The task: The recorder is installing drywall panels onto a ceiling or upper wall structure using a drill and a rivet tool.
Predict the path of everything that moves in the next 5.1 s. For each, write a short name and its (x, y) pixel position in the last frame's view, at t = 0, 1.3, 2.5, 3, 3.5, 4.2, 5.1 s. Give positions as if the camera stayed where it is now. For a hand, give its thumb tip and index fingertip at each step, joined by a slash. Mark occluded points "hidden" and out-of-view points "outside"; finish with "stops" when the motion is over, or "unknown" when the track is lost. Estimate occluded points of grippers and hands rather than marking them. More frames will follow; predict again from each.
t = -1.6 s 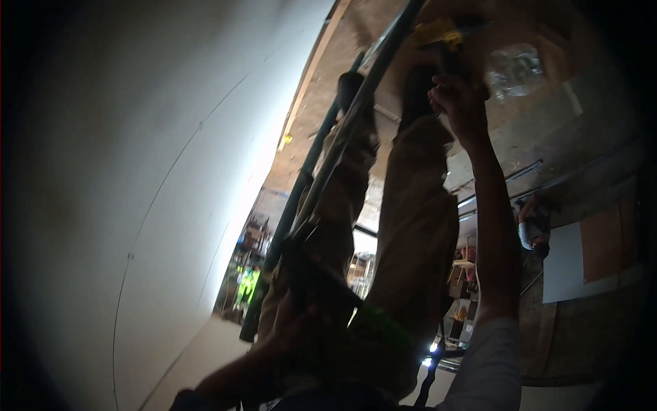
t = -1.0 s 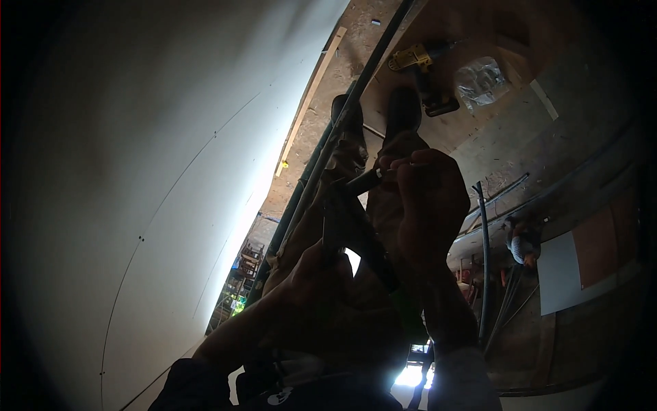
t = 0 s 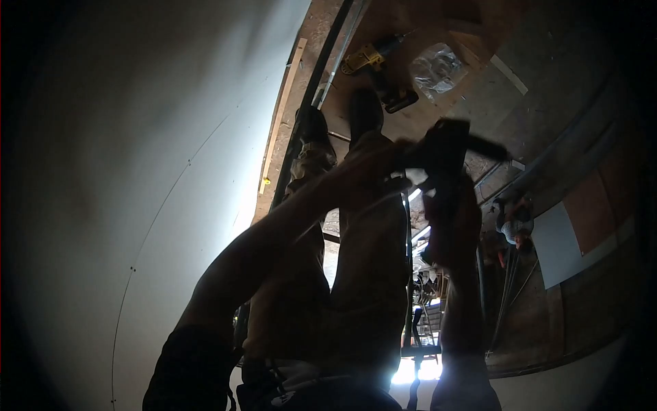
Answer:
yellow and black cordless drill: (370, 61) (360, 61) (510, 269) (556, 239) hidden hidden hidden
black rivet tool with green handles: (443, 164) (439, 64) (439, 64) (439, 64) hidden hidden hidden
left hand: (401, 185)/(404, 143) (328, 237)/(324, 221) unknown
right hand: (418, 189)/(437, 159) (367, 93)/(381, 80) (502, 277)/(504, 262) (599, 257)/(592, 230) unknown

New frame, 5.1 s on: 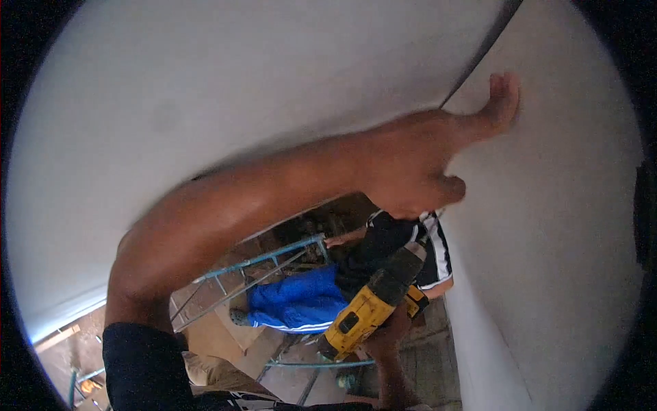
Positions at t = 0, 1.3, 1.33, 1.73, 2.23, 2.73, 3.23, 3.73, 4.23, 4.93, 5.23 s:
yellow and black cordless drill: (370, 308) (348, 221) (346, 221) (355, 229) (395, 192) (368, 188) (357, 178) (359, 163) (355, 160) (340, 167) (341, 169)
left hand: (466, 183)/(518, 88) (450, 162)/(498, 95) (449, 165)/(499, 95) (444, 182)/(486, 96) (384, 225)/(377, 160) (364, 231)/(343, 183) (346, 216)/(329, 163) (358, 205)/(341, 156) (359, 205)/(345, 160) (316, 227)/(304, 163) (321, 228)/(303, 162)
right hand: (344, 317)/(381, 289) (319, 226)/(370, 197) (317, 226)/(368, 197) (324, 228)/(366, 201) (327, 229)/(361, 200) (343, 213)/(377, 196) (352, 213)/(358, 183) (351, 189)/(363, 174) (350, 183)/(364, 175) (307, 168)/(351, 171) (310, 170)/(356, 172)

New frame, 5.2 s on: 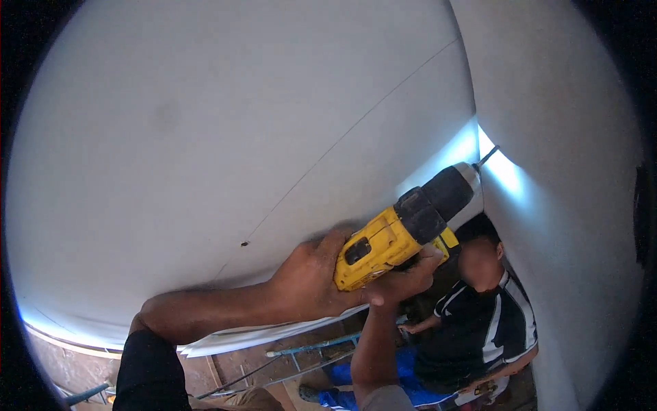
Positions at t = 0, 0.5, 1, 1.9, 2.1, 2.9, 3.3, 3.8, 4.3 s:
yellow and black cordless drill: (395, 236) (413, 218) (356, 277) (427, 238) (415, 256) (367, 319) (403, 313) (396, 304) (391, 306)
left hand: (374, 302)/(354, 234) (396, 292)/(378, 220) (428, 197)/(469, 118) (401, 278)/(368, 215) (419, 236)/(423, 135) (465, 220)/(495, 112) (471, 215)/(484, 104) (462, 213)/(500, 108) (460, 210)/(487, 106)
right hand: (363, 241)/(414, 239) (381, 225)/(433, 219) (384, 228)/(422, 211) (403, 269)/(413, 234) (375, 305)/(402, 261) (331, 317)/(369, 283) (381, 313)/(414, 293) (377, 299)/(415, 278) (368, 302)/(405, 282)

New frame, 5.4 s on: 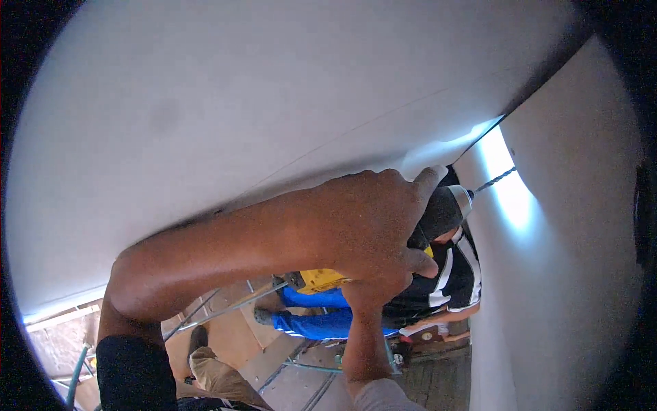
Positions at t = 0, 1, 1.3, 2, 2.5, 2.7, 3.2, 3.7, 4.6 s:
yellow and black cordless drill: (416, 236) (422, 246) (419, 246) (400, 234) (390, 232) (393, 237) (393, 235) (398, 233) (417, 224)
left hand: (416, 272)/(416, 188) (420, 270)/(474, 173) (420, 275)/(462, 181) (372, 286)/(376, 219) (361, 280)/(375, 215) (365, 287)/(376, 220) (363, 289)/(379, 210) (371, 288)/(387, 211) (387, 280)/(408, 202)
right hand: (344, 261)/(382, 246) (344, 267)/(385, 249) (348, 266)/(406, 256) (363, 244)/(406, 232) (360, 256)/(403, 238) (357, 252)/(401, 248) (355, 250)/(400, 249) (367, 249)/(404, 246) (371, 254)/(419, 238)

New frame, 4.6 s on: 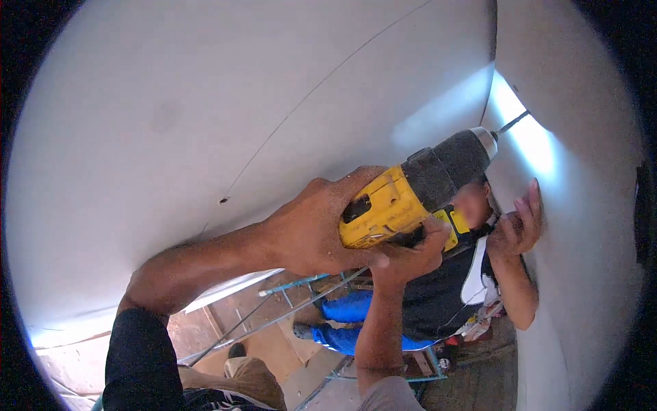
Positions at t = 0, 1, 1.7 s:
yellow and black cordless drill: (407, 199) (394, 184) (398, 166)
left hand: (381, 258)/(391, 179) (364, 242)/(377, 177) (373, 230)/(388, 166)
right hand: (363, 234)/(419, 218) (358, 223)/(412, 209) (369, 192)/(419, 188)

